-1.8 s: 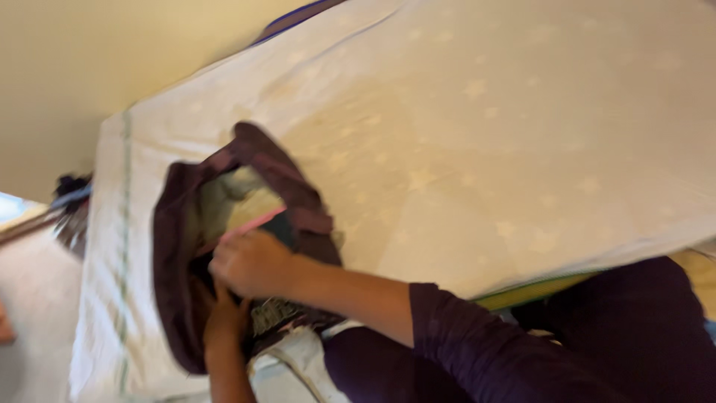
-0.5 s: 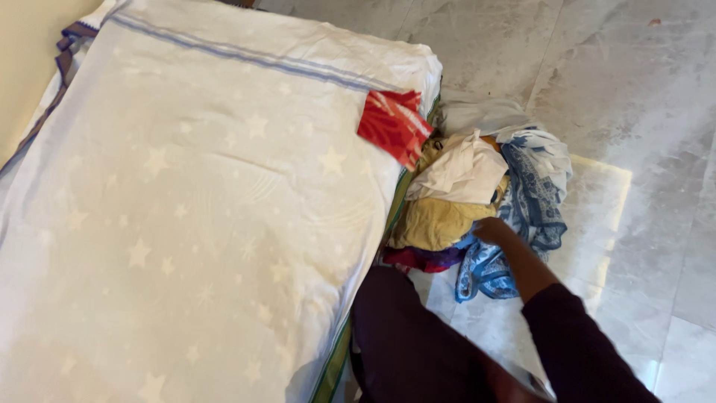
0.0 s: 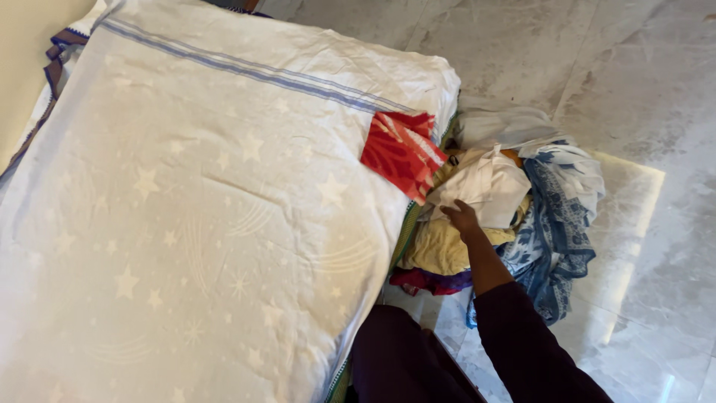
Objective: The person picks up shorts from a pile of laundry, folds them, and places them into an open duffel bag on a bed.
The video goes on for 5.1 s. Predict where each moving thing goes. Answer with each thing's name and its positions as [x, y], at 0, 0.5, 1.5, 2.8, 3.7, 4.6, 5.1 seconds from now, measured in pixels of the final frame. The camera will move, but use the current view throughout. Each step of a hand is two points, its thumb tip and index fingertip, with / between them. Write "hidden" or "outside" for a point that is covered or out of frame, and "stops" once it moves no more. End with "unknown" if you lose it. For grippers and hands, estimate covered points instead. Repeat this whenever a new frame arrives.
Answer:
cream white shorts: [483, 188] [496, 178] [267, 318] outside [234, 338] [276, 343] [177, 292]
right hand: [440, 207]/[450, 197] [535, 132]/[538, 135] [333, 350]/[321, 345] [319, 159]/[310, 140] [325, 279]/[323, 243] outside [260, 167]/[223, 146]

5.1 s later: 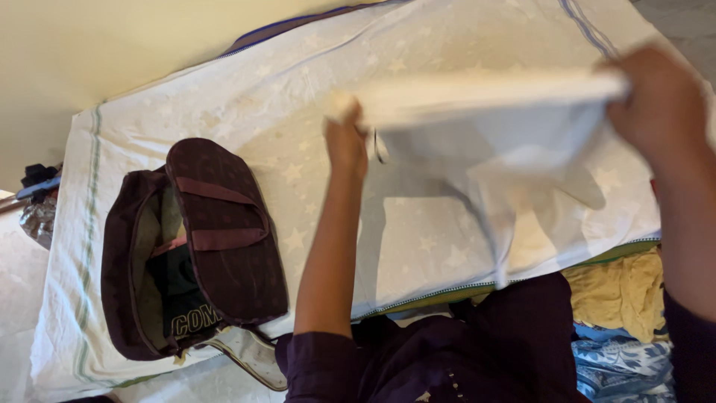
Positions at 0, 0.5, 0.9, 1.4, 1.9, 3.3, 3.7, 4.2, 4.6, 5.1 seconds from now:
cream white shorts: [492, 140] [440, 165] [439, 182] [438, 178] [437, 181] [437, 186] stops
left hand: [356, 112]/[353, 108] [391, 258]/[361, 237] [385, 278]/[382, 270] [411, 269]/[401, 253] [394, 260]/[380, 252] [346, 220]/[343, 217] [340, 222]/[336, 221] [350, 241]/[334, 230] [376, 257]/[383, 243] [377, 259]/[382, 242]

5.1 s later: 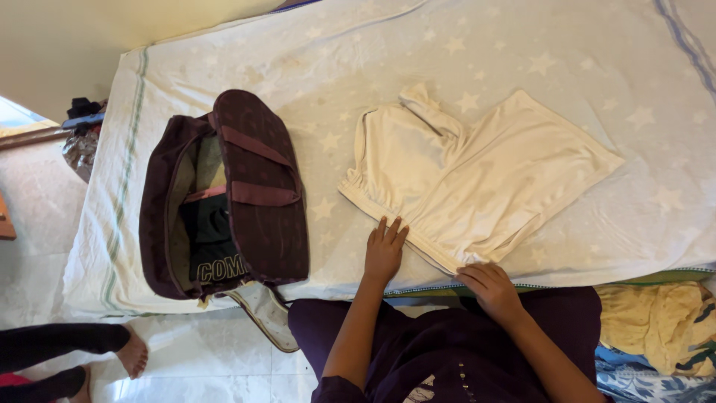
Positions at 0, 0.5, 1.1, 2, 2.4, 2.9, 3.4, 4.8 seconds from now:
cream white shorts: [470, 179] [471, 179] [468, 184] [455, 223] [459, 232] [472, 234] [465, 222] [450, 246]
left hand: [397, 242]/[405, 226] [364, 198]/[336, 185] [355, 188]/[346, 188] [462, 174]/[457, 153] [475, 187]/[475, 182] [474, 183]/[460, 170] [434, 232]/[422, 225] [369, 283]/[390, 256]
right hand: [472, 283]/[459, 275] [470, 288]/[457, 274] [468, 291]/[460, 276] [488, 187]/[485, 173] [489, 198]/[498, 165] [493, 197]/[490, 165] [496, 188]/[495, 169] [503, 192]/[499, 179]

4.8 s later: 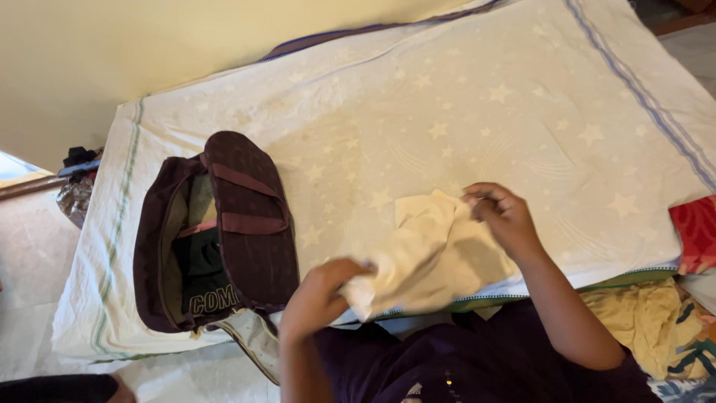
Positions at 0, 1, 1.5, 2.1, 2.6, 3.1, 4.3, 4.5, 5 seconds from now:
cream white shorts: [425, 255] [404, 277] [405, 282] [439, 300] [447, 178] [439, 216] [432, 218] [430, 218] [422, 210]
left hand: [350, 294]/[369, 267] [318, 324]/[316, 309] [321, 327]/[319, 310] [294, 332]/[289, 307] [314, 228]/[310, 214] [353, 282]/[360, 263] [346, 213]/[327, 230] [340, 214]/[332, 222] [326, 217]/[317, 218]
right hand: [470, 204]/[466, 193] [485, 262]/[486, 261] [481, 296]/[489, 291] [620, 265]/[611, 267] [623, 182]/[626, 186] [547, 244]/[553, 240] [492, 153]/[504, 148] [489, 149]/[499, 148] [498, 140]/[501, 136]

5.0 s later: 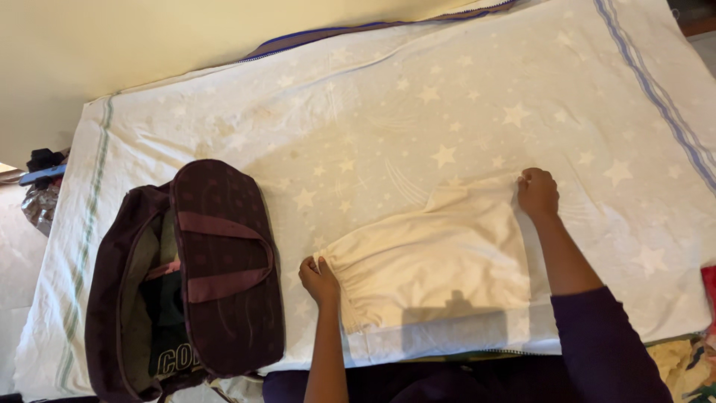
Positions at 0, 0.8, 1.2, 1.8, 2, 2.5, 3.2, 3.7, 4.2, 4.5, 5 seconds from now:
cream white shorts: [431, 255] [440, 262] [437, 261] [445, 181] [461, 178] [478, 258] [467, 180] [446, 249] [437, 255] [436, 252] [419, 266]
left hand: [322, 258]/[312, 257] [347, 278]/[321, 257] [329, 270]/[305, 256] [287, 247]/[288, 245] [345, 263]/[342, 252] [414, 247]/[399, 248] [326, 190]/[287, 164] [350, 336]/[329, 310] [337, 332]/[324, 311] [336, 330]/[320, 313] [324, 341]/[309, 324]
right hand: [522, 178]/[525, 173] [435, 211]/[438, 192] [443, 207]/[438, 184] [528, 176]/[528, 167] [516, 239]/[509, 224] [537, 331]/[540, 322] [556, 206]/[563, 195] [506, 313]/[496, 299] [531, 291]/[532, 286] [533, 255]/[553, 263] [525, 264]/[541, 258]

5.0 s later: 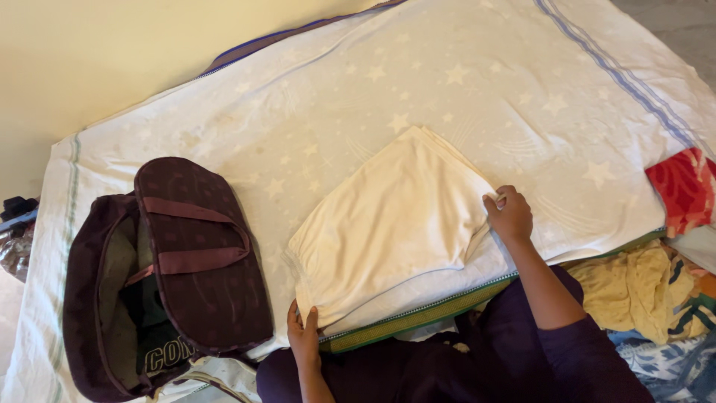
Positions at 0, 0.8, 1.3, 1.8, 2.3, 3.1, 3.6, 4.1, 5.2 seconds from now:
cream white shorts: [392, 222] [407, 230] [417, 222] [413, 226] [412, 221] [409, 226] [414, 220] [409, 217] [403, 219]
left hand: [315, 309]/[299, 298] [398, 171]/[400, 157] [424, 143]/[430, 138] [417, 147]/[423, 137] [425, 145]/[424, 129] [420, 132]/[422, 131] [433, 120]/[427, 117] [432, 177]/[420, 154] [348, 306]/[355, 278]
right hand: [485, 201]/[499, 194] [493, 217]/[497, 211] [505, 207]/[508, 196] [507, 205]/[513, 195] [505, 205]/[511, 200] [507, 203]/[513, 203] [521, 195]/[525, 197] [524, 191]/[519, 183] [487, 255]/[464, 235]

